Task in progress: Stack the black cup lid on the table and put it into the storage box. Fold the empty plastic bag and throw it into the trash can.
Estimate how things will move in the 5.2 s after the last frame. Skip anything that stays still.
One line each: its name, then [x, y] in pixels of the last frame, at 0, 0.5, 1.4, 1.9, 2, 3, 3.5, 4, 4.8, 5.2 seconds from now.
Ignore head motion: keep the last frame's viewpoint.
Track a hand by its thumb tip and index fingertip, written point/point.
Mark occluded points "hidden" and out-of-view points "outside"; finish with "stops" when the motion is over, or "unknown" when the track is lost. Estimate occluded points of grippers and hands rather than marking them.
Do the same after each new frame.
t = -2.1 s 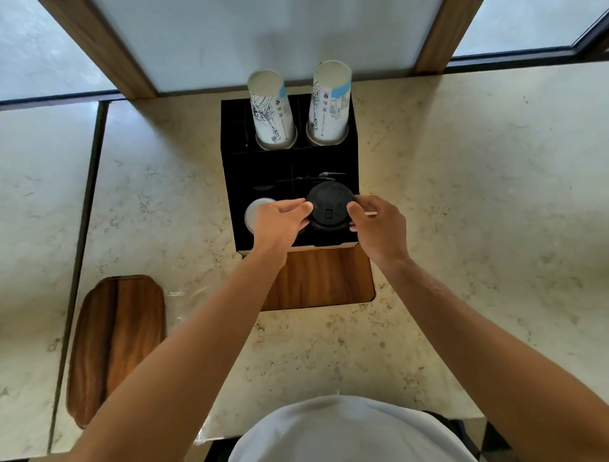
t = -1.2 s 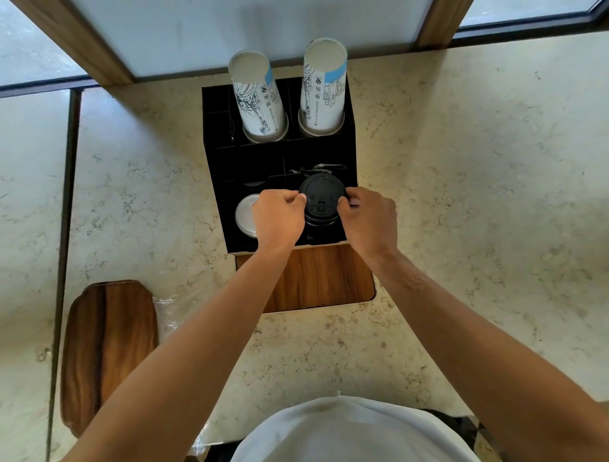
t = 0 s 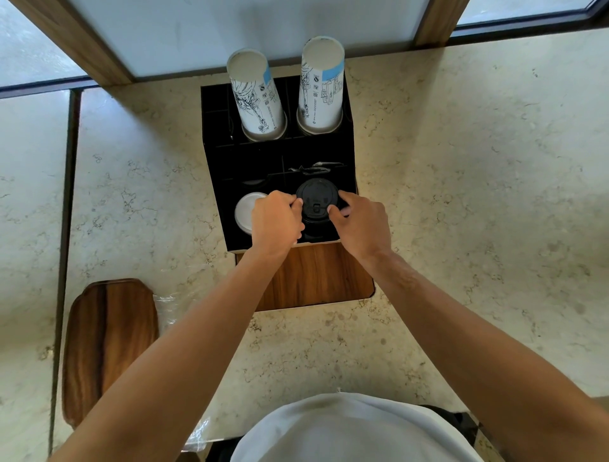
clear plastic bag: [173, 311] [173, 311] [173, 311] [189, 373] [191, 370] [276, 328] [300, 308] [300, 313] [315, 339] [309, 336]
left hand: [296, 199]/[300, 206] [297, 196]/[293, 191] [182, 321]/[187, 316] [157, 374]/[154, 364] [161, 373]/[156, 361] [256, 334]/[258, 332] [280, 340]/[291, 324] [295, 359]/[301, 326] [295, 352]/[305, 343] [289, 350]/[299, 343]
right hand: [330, 204]/[342, 187] [338, 206]/[352, 185] [253, 318]/[258, 313] [210, 349]/[219, 353] [207, 352]/[216, 354] [298, 331]/[292, 327] [336, 340]/[322, 324] [312, 335]/[316, 334] [329, 327]/[318, 321] [329, 343]/[314, 332]

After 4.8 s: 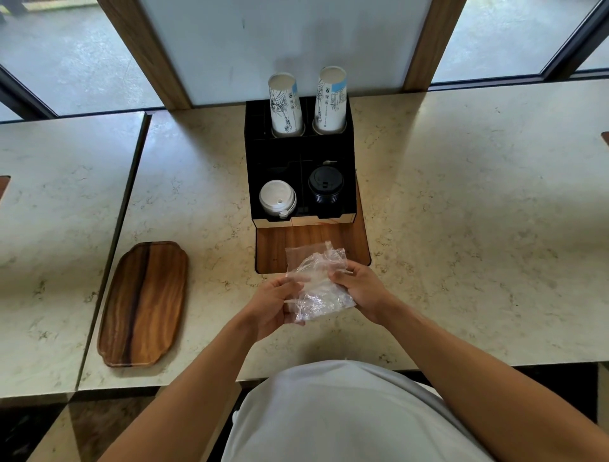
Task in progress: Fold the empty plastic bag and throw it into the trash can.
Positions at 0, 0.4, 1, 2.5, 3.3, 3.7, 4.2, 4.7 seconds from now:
clear plastic bag: [319, 283] [314, 278] [317, 277] [315, 297] [312, 283] stops
left hand: [302, 289]/[311, 284] [297, 287]/[305, 281] [295, 295]/[306, 282] [310, 298]/[315, 301] [307, 290]/[302, 288] [308, 295]/[295, 284] [313, 297]/[308, 275] [308, 304]/[307, 276]
right hand: [331, 273]/[322, 269] [330, 283]/[318, 275] [345, 264]/[322, 278] [325, 297]/[319, 274] [323, 286]/[326, 263] [329, 283]/[319, 284] [332, 279]/[317, 276] [316, 288]/[313, 274]

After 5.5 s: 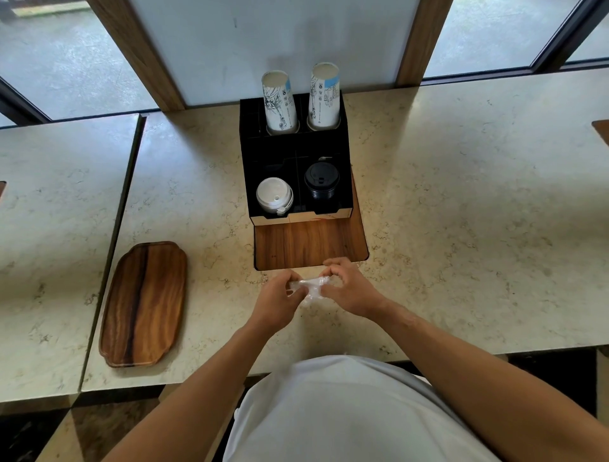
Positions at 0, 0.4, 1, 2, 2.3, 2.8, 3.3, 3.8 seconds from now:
clear plastic bag: [312, 287] [312, 288] [335, 321] [485, 430] [467, 423] [435, 391] [421, 390] [440, 395]
left hand: [306, 288]/[304, 286] [310, 294]/[303, 283] [326, 330]/[324, 317] [478, 428]/[472, 415] [454, 415]/[451, 407] [424, 382]/[426, 380] [425, 378]/[422, 371] [433, 380]/[428, 369]
right hand: [318, 291]/[320, 283] [313, 287]/[318, 285] [342, 322]/[343, 319] [491, 439]/[488, 435] [474, 439]/[477, 439] [436, 402]/[441, 402] [430, 392]/[429, 393] [454, 409]/[451, 411]

